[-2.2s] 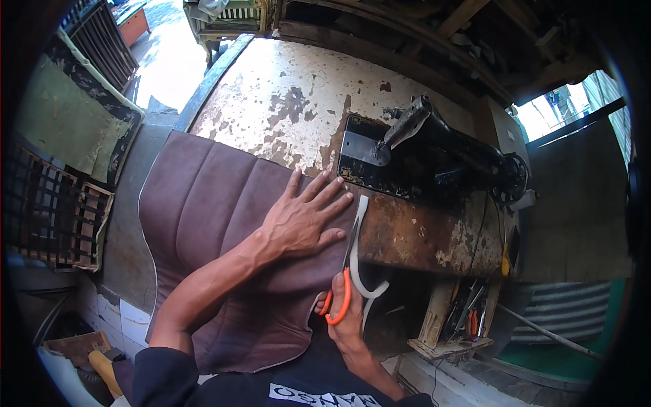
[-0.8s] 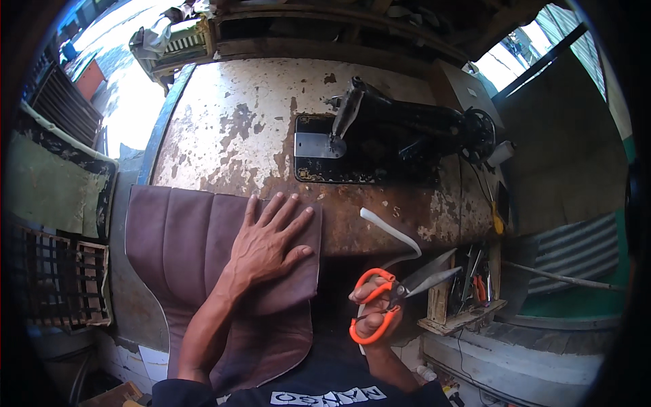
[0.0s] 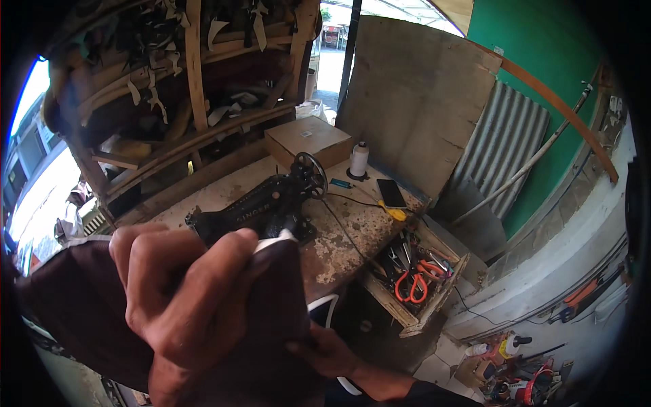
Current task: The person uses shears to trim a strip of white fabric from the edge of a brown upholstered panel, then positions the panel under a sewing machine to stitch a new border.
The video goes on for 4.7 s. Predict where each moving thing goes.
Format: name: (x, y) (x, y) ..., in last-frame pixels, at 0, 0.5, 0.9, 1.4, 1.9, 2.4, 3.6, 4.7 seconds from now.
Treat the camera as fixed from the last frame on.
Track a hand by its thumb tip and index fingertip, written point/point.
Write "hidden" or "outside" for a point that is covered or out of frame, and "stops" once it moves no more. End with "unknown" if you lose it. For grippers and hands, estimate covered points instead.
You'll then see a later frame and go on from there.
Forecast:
quilted brown upholstery panel: (193, 321) (454, 93) (518, 72) (500, 85) (500, 84) (479, 63) hidden hidden
left hand: (244, 264)/(238, 229) (250, 250)/(254, 203) (222, 325)/(218, 300) (241, 348)/(241, 324) (249, 357)/(246, 334) (264, 368)/(259, 343) outside unknown
right hand: (291, 355)/(286, 315) (574, 86)/(567, 89) (573, 103)/(572, 103) (530, 99)/(527, 102) (521, 102)/(515, 100) (487, 56)/(479, 63) (173, 374)/(166, 371) (145, 332)/(144, 332)

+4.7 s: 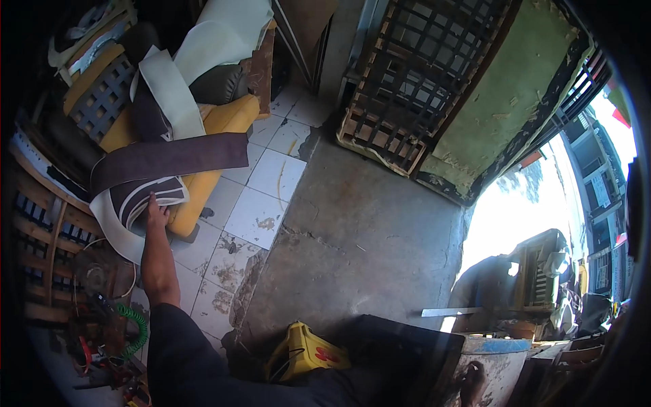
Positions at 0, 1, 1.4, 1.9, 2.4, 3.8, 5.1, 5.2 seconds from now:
long brown leather strip: (168, 158) (168, 158) (168, 158) (168, 158) (159, 189) (324, 143) stops
smooth brown panel with white backing: (142, 191) (145, 192) (150, 202) (156, 200) (142, 175) (154, 182) (498, 391) (486, 394)
stack of brown white-edged pieces: (168, 195) (171, 197) (176, 214) (191, 238) (181, 249) (181, 249) hidden hidden
left hand: (148, 190)/(154, 193) (149, 181)/(159, 179) (152, 207)/(157, 203) (171, 222)/(182, 226) (112, 194)/(119, 195) (170, 218)/(163, 196) (496, 404)/(496, 396) (493, 400)/(495, 395)
right hand: (470, 365)/(471, 362) (469, 375)/(470, 370) (465, 387)/(467, 382) (463, 385)/(467, 378) (462, 386)/(467, 380) (460, 406)/(462, 402) (438, 389)/(444, 385) (426, 399)/(430, 396)

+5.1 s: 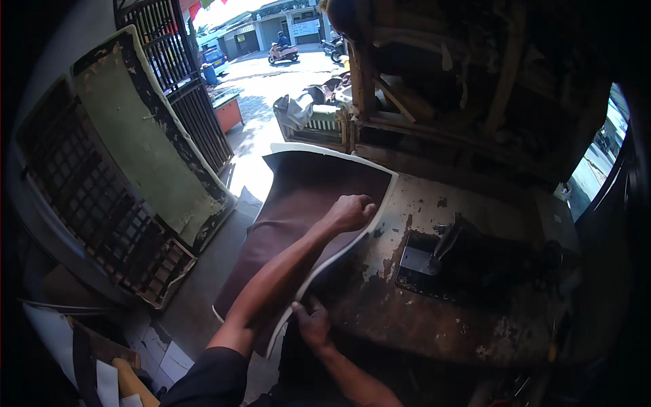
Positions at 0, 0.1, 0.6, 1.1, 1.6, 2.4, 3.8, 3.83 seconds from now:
smooth brown panel with white backing: (305, 229) (311, 243) (338, 269) (336, 261) (340, 260) (345, 253) (342, 266) (341, 271)
left hand: (367, 203)/(363, 202) (363, 209)/(363, 203) (355, 237)/(355, 220) (283, 206)/(279, 202) (301, 183)/(292, 186) (298, 177)/(294, 178) (318, 179)/(310, 168) (328, 193)/(323, 179)
right hand: (296, 301)/(300, 291) (311, 312)/(311, 306) (423, 321)/(445, 300) (371, 267)/(383, 252) (417, 200)/(430, 202) (422, 196)/(427, 196) (389, 274)/(404, 257) (398, 280)/(411, 266)

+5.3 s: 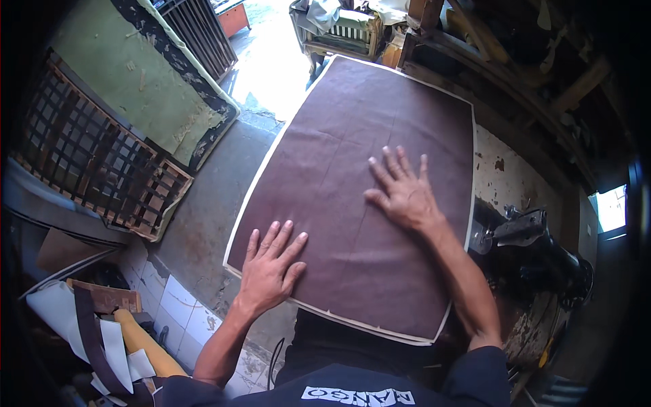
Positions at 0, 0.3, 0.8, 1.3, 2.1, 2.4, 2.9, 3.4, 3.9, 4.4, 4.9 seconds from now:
smooth brown panel with white backing: (361, 198) (376, 208) (360, 233) (369, 260) (366, 281) (357, 275) (372, 278) (374, 273) (373, 273) (366, 270) (373, 271)
left hand: (308, 262)/(307, 234) (340, 223)/(337, 201) (439, 237)/(444, 207) (475, 203)/(478, 180) (462, 274)/(475, 243) unknown
right hand: (371, 199)/(377, 166) (340, 324)/(336, 291) (401, 340)/(404, 341) (381, 377)/(391, 363) (380, 384)/(386, 383) (387, 385)/(395, 383) (506, 231)/(507, 221) (490, 214)/(499, 195) (487, 218)/(498, 199) (599, 272)/(594, 269) (590, 262)/(580, 265)

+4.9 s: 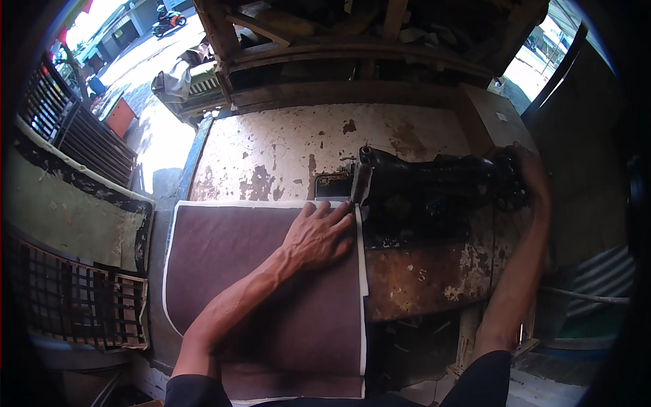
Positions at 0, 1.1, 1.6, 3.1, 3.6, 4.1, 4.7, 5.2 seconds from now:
smooth brown panel with white backing: (264, 293) (263, 294) (264, 284) (268, 257) (268, 243) (269, 236) (279, 212) (276, 203)
left hand: (343, 241)/(349, 216) (321, 278)/(319, 242) (320, 259)/(318, 224) unknown
right hand: (512, 144)/(505, 154) (364, 342)/(348, 333) (371, 326)/(352, 314) (370, 323)/(346, 303) (370, 322)/(346, 304) unknown

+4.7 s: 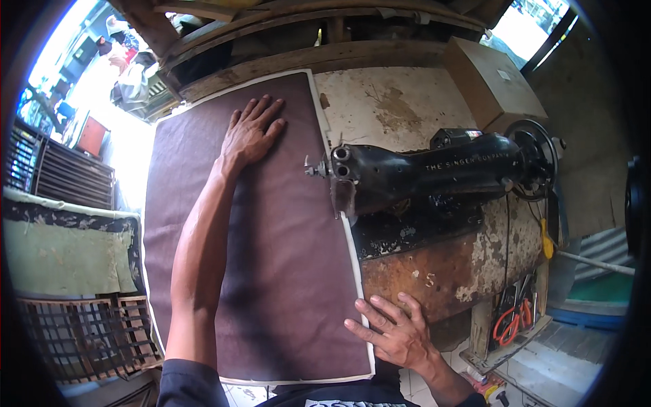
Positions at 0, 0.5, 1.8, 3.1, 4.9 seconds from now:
smooth brown panel with white backing: (252, 224) (250, 210) (242, 216) (231, 186) (228, 169)
right hand: (374, 336)/(347, 324) (368, 345)/(345, 326) (350, 349)/(349, 309) (342, 297)/(350, 257) (357, 260)/(351, 239)

